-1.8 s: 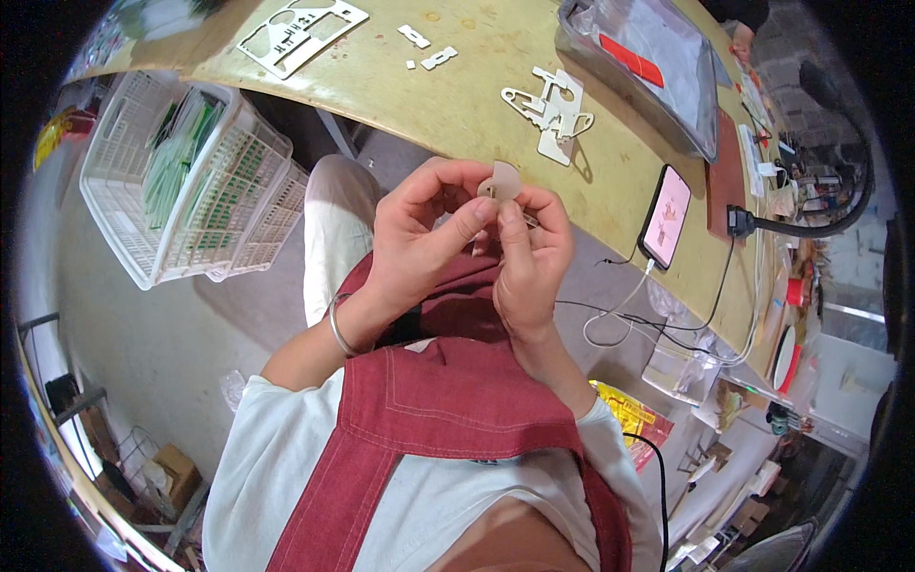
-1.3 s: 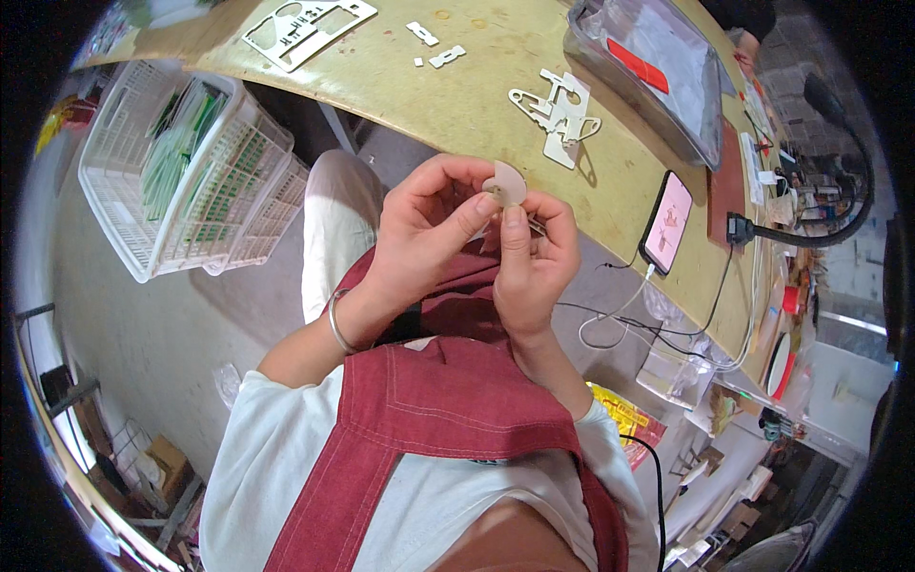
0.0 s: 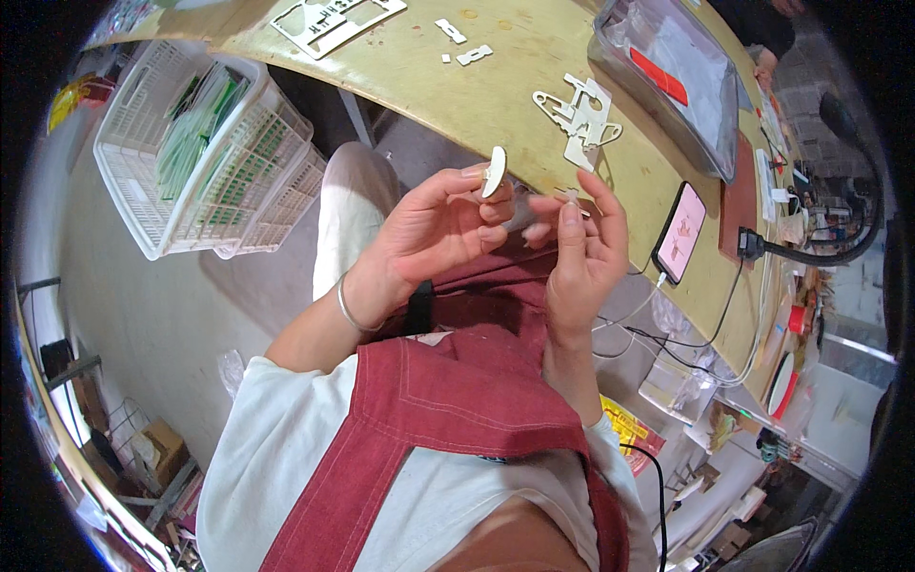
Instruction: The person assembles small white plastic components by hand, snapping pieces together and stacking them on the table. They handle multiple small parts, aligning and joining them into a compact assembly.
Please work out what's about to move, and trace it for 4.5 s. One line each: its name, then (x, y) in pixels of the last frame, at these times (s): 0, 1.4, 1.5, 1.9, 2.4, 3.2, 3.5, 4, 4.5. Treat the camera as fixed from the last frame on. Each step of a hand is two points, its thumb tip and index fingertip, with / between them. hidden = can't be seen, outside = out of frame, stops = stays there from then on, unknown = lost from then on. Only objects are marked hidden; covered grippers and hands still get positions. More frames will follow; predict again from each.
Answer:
white half-round plastic piece: (495, 170) (484, 167) (479, 165) (484, 169) (489, 172) (498, 184) (502, 183) (506, 182) (512, 187)
small white slotted clip: (479, 173) (491, 176) (488, 174) (493, 177) (499, 187) (509, 193) (513, 191) stops
small white angled connector piece: (573, 200) (541, 212) (541, 209) (558, 203) (529, 202) stops
left hand: (474, 172)/(492, 178) (466, 166)/(491, 167) (463, 164)/(488, 164) (461, 167)/(492, 168) (464, 175)/(502, 172) (481, 183)/(515, 185) (482, 183)/(513, 188) (485, 184)/(517, 189) (497, 189)/(523, 187)
right hand: (566, 210)/(564, 180) (530, 213)/(552, 182) (531, 212)/(551, 185) (553, 210)/(555, 190) (524, 209)/(532, 198) (524, 208)/(524, 198) (531, 203)/(528, 192) stops

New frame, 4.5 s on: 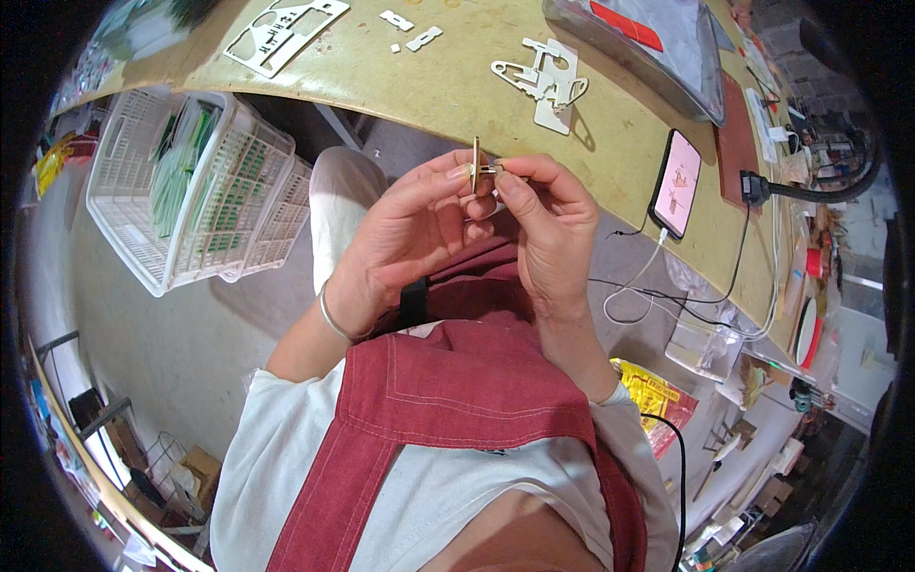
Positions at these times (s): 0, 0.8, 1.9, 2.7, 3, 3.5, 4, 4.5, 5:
white half-round plastic piece: (476, 163) (471, 149) (476, 151) (475, 153) (480, 158) (482, 161) (488, 159) (486, 159) (497, 156)
left hand: (459, 168)/(489, 161) (450, 153)/(487, 146) (458, 156)/(486, 141) (462, 159)/(485, 134) (467, 161)/(489, 138) (467, 162)/(490, 135) (473, 165)/(497, 133) (475, 189)/(489, 129) (482, 176)/(494, 127)
right hand: (504, 179)/(499, 168) (485, 183)/(492, 167) (484, 182)/(492, 165) (490, 193)/(498, 166) (486, 199)/(498, 168) (493, 200)/(495, 172) (495, 196)/(500, 168) (499, 196)/(503, 162) (513, 184)/(512, 158)

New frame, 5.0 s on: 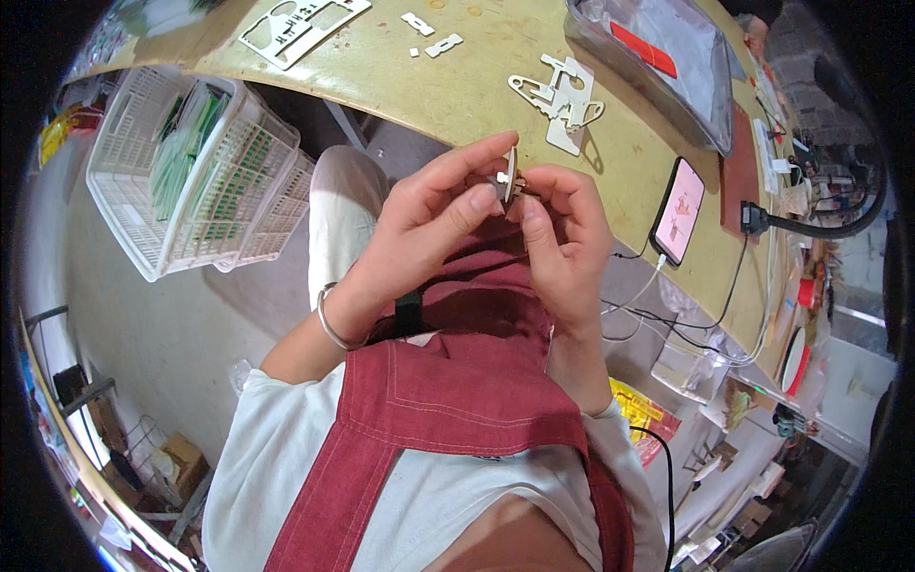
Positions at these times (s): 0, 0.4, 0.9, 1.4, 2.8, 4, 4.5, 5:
left hand: (495, 192)/(510, 144) (491, 189)/(511, 146) (485, 179)/(504, 145) (485, 183)/(502, 163) (482, 197)/(487, 185) (505, 211)/(512, 156) (504, 198)/(510, 183) (500, 196)/(505, 178)
right hand: (523, 202)/(525, 177) (512, 206)/(513, 181) (515, 206)/(518, 174) (514, 213)/(514, 183) (517, 216)/(520, 183) (527, 207)/(531, 189) (530, 207)/(531, 191) (542, 206)/(533, 189)

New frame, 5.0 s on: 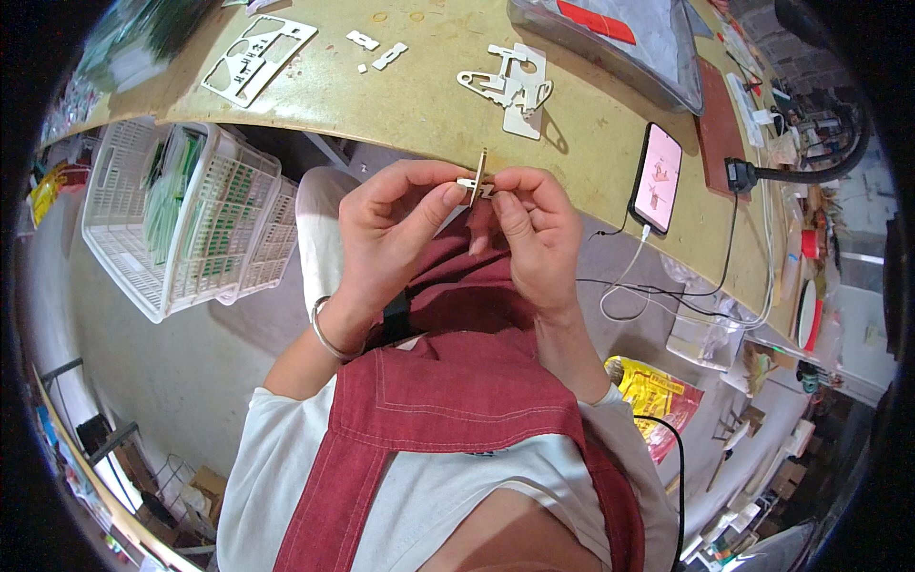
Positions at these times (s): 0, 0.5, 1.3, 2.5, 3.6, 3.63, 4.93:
white half-round plastic piece: (479, 177) (483, 180) (506, 181) (551, 129) (520, 78) (522, 77) (540, 88)
small white angled connector piece: (488, 190) hidden hidden hidden (565, 105) (564, 103) (547, 98)
left hand: (456, 194)/(459, 175) (466, 195)/(466, 182) (452, 192)/(453, 177) (463, 148)/(471, 147) (510, 96)/(498, 98) (512, 95)/(499, 97) (533, 108)/(526, 101)
right hand: (502, 196)/(491, 181) (493, 201)/(489, 178) (484, 220)/(501, 149) (528, 160)/(549, 102) (572, 115)/(573, 110) (570, 114)/(572, 109) (556, 107)/(552, 98)

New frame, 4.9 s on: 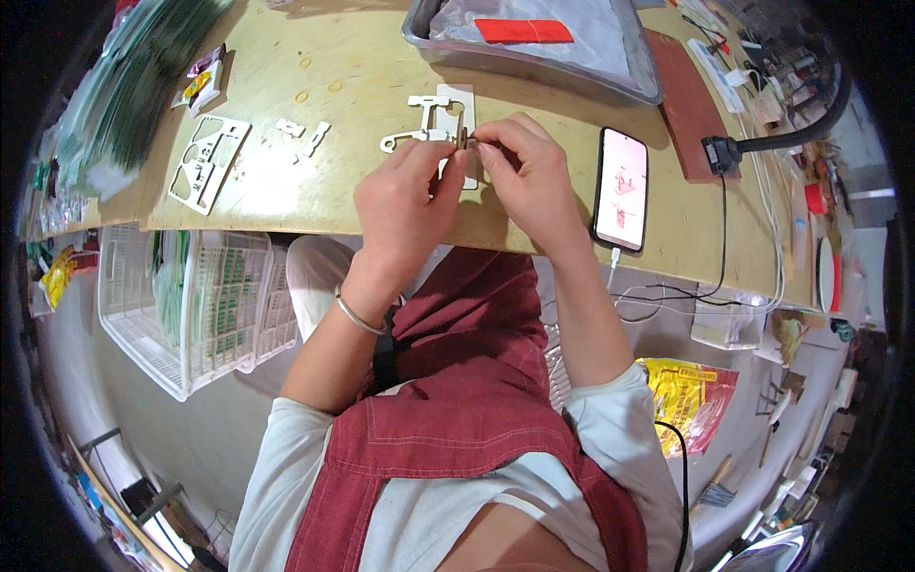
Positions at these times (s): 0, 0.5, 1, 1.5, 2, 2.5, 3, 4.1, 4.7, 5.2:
white half-round plastic piece: (460, 133) (452, 132) (463, 135) (467, 132) (482, 129) (484, 128) (482, 126) (473, 125) (471, 125) (466, 128)
small white angled connector piece: (472, 140) (461, 139) (471, 140) (492, 159) (509, 160) (511, 159) (512, 159) (505, 156) stops
white A-shaped frame piece: (417, 139) (417, 139) (417, 139) (417, 139) (417, 139) (414, 146) (414, 144) (395, 169) (364, 170) (432, 147)
left hand: (458, 157)/(449, 152) (453, 156)/(443, 146) (464, 160)/(453, 146) (455, 168)/(458, 147) (435, 171)/(445, 147) (387, 152)/(388, 122) (402, 153)/(387, 138) (384, 169)/(376, 157) (356, 170)/(352, 154) (423, 145)/(414, 130)
right hand: (482, 148)/(477, 138) (476, 144)/(467, 137) (484, 150)/(477, 139) (467, 159)/(478, 139) (479, 151)/(490, 138) (480, 153)/(491, 138) (480, 151)/(492, 137) (474, 150)/(485, 137) stops

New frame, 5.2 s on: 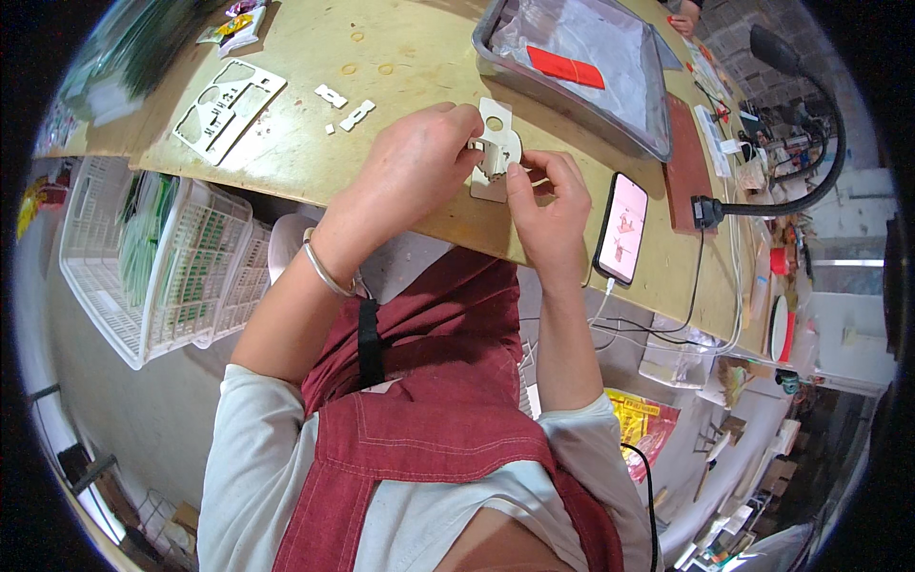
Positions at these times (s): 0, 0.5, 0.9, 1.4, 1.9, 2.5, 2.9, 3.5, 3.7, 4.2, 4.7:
white A-shaped frame piece: (489, 156) (492, 158) (485, 150) (497, 160) (491, 157) (491, 157) (496, 159) (494, 162) (500, 163) (512, 169) (509, 167)
left hand: (472, 151)/(466, 135) (478, 145)/(470, 130) (464, 134)/(453, 123) (488, 147)/(485, 135) (495, 159)/(494, 146) (494, 162)/(500, 145) (498, 167)/(500, 152) (496, 167)/(499, 152) (498, 166)/(502, 151) (501, 176)/(507, 156) (504, 173)/(505, 156)

